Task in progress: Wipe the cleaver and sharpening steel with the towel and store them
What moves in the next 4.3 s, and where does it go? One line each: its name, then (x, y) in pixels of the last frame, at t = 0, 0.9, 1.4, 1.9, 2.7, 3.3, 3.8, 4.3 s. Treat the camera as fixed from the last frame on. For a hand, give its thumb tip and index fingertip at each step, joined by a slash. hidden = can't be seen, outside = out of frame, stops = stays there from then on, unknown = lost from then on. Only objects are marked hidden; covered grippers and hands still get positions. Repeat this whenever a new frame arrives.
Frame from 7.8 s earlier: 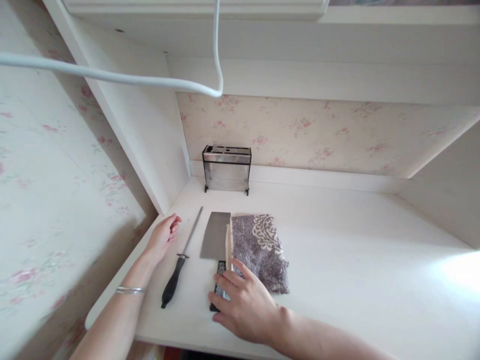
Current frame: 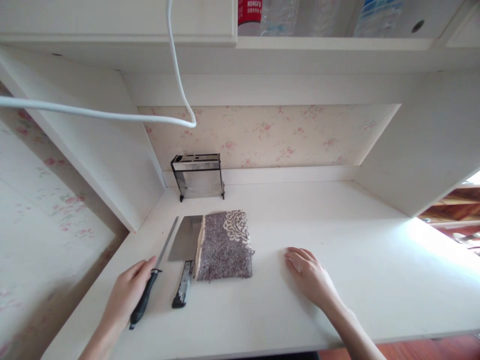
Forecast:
steel cleaver with dark handle: (186, 246) (186, 246) (186, 246) (186, 246) (186, 246) (186, 246) (184, 246) (195, 240)
gray-brown patterned towel: (224, 245) (224, 245) (224, 245) (224, 245) (224, 245) (226, 245) (224, 250) (245, 251)
black-framed metal knife rack: (198, 176) (198, 176) (198, 173) (225, 168) (254, 170) stops
left hand: (155, 260)/(148, 276) (170, 168)/(171, 168) unknown
right hand: (290, 258)/(284, 255) (239, 192)/(237, 188) (212, 169)/(215, 161) (244, 168)/(243, 158) (273, 175)/(272, 160) (247, 227)/(250, 238) (238, 243)/(236, 241) (261, 240)/(252, 237)

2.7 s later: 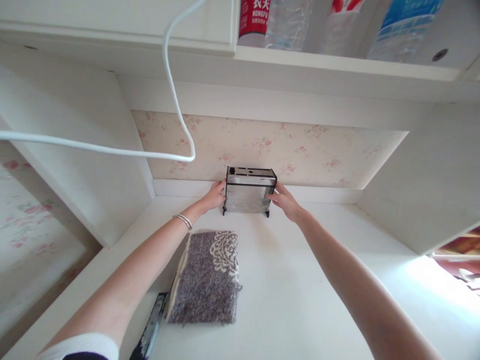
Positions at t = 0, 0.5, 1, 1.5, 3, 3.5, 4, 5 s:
steel cleaver with dark handle: (169, 275) (169, 275) (159, 274) (173, 268) (251, 253) (246, 246) (246, 241) (259, 266)
gray-brown patterned towel: (207, 277) (210, 276) (206, 282) (231, 285) (283, 268) (269, 266) (258, 265) (289, 245)
right hand: (269, 197)/(270, 180) (236, 258)/(237, 270) (222, 281)/(220, 276) (249, 278)/(240, 272) (304, 250)/(281, 236) unknown

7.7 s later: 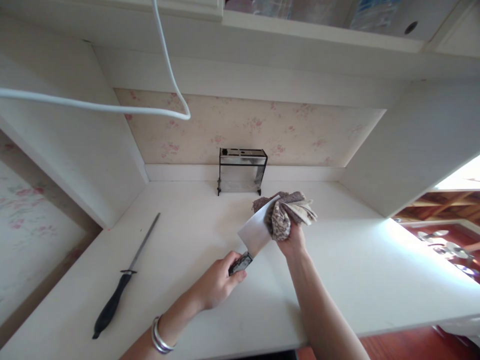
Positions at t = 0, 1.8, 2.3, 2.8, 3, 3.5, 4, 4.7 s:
steel cleaver with dark handle: (256, 233) (242, 204) (246, 237) (255, 244) (256, 236) (237, 201) (242, 209) (254, 245)
gray-brown patterned towel: (286, 212) (253, 229) (276, 216) (295, 212) (307, 214) (248, 232) (258, 229) (291, 215)
left hand: (246, 271)/(244, 268) (218, 235)/(229, 253) (222, 244)/(230, 267) (224, 250)/(229, 275) (225, 247)/(227, 267) (214, 234)/(222, 256) (218, 237)/(227, 260) (226, 252)/(227, 278)
right hand: (287, 209)/(284, 203) (243, 237)/(244, 227) (267, 222)/(270, 212) (291, 210)/(292, 205) (307, 208)/(304, 203) (242, 237)/(239, 233) (247, 233)/(249, 223) (285, 211)/(285, 207)

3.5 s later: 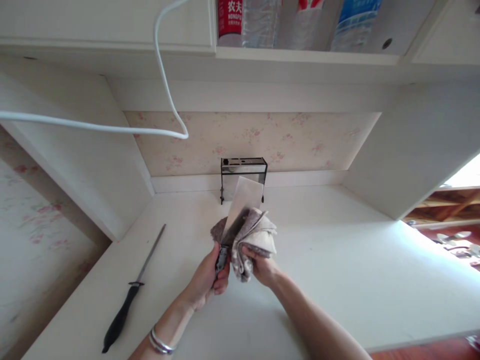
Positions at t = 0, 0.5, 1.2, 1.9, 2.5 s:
steel cleaver with dark handle: (239, 210) (244, 217) (257, 253) (244, 214) (249, 244)
gray-brown patterned towel: (251, 240) (261, 237) (293, 222) (252, 237) (281, 215)
left hand: (217, 243)/(227, 265) (222, 247)/(231, 270) (229, 261)/(232, 288) (237, 264)/(236, 259) (234, 290)/(238, 287)
right hand: (245, 246)/(242, 241) (250, 241)/(252, 231) (286, 218)/(287, 213) (246, 243)/(243, 234) (273, 210)/(275, 206)

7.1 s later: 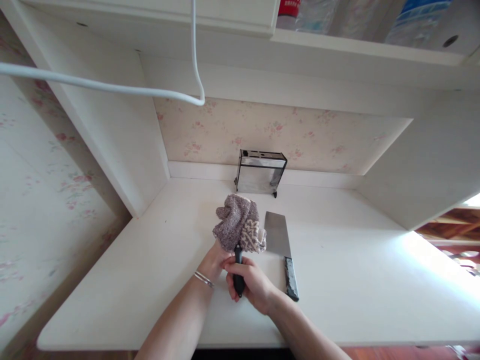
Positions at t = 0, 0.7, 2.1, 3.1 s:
black-handled sharpening steel: (239, 250) (243, 270) (240, 250) (265, 242)
gray-brown patterned towel: hidden (231, 220) (233, 221) (209, 210)
right hand: (227, 266)/(226, 267) (242, 280)/(248, 299) (242, 259)/(244, 270) (269, 255)/(259, 257)

